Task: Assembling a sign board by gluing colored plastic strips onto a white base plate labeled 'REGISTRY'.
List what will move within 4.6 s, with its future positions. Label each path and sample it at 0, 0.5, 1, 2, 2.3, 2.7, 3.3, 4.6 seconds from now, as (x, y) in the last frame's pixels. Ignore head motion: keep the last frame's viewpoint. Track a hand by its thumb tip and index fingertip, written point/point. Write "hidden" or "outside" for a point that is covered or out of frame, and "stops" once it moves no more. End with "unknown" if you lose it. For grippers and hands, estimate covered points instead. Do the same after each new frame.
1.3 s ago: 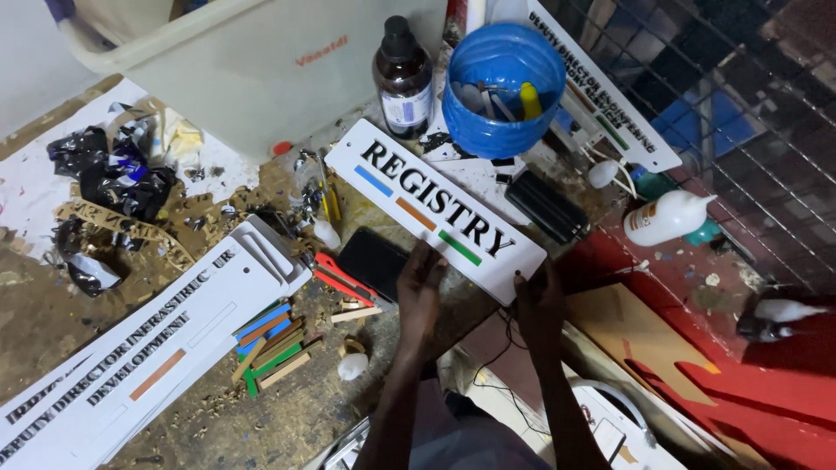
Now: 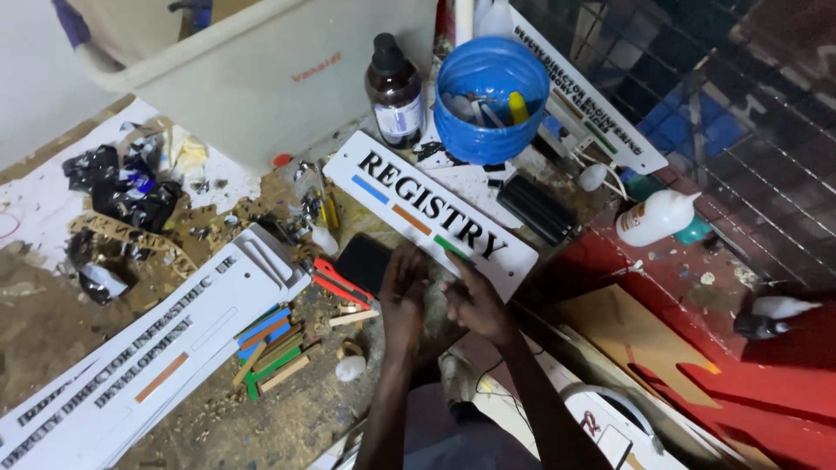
small white glue bottle: (349, 368) (349, 368) (349, 368) hidden hidden (323, 419) (287, 319) (285, 442)
white Deputy Director Infrastructure Development sign: (141, 362) (141, 362) (141, 362) (141, 362) (141, 362) (141, 362) (148, 369) outside
left hand: (425, 284)/(401, 248) (419, 288)/(405, 253) (389, 259)/(415, 248) (235, 408)/(247, 394) (157, 464)/(162, 453) (208, 437)/(209, 424) (203, 379)/(162, 314) outside/(214, 450)
right hand: (445, 287)/(447, 249) (466, 304)/(472, 271) (539, 265)/(502, 252) (295, 379)/(282, 357) (242, 418)/(233, 407) (305, 442)/(299, 414) (252, 330)/(259, 311) (237, 467)/(247, 447)

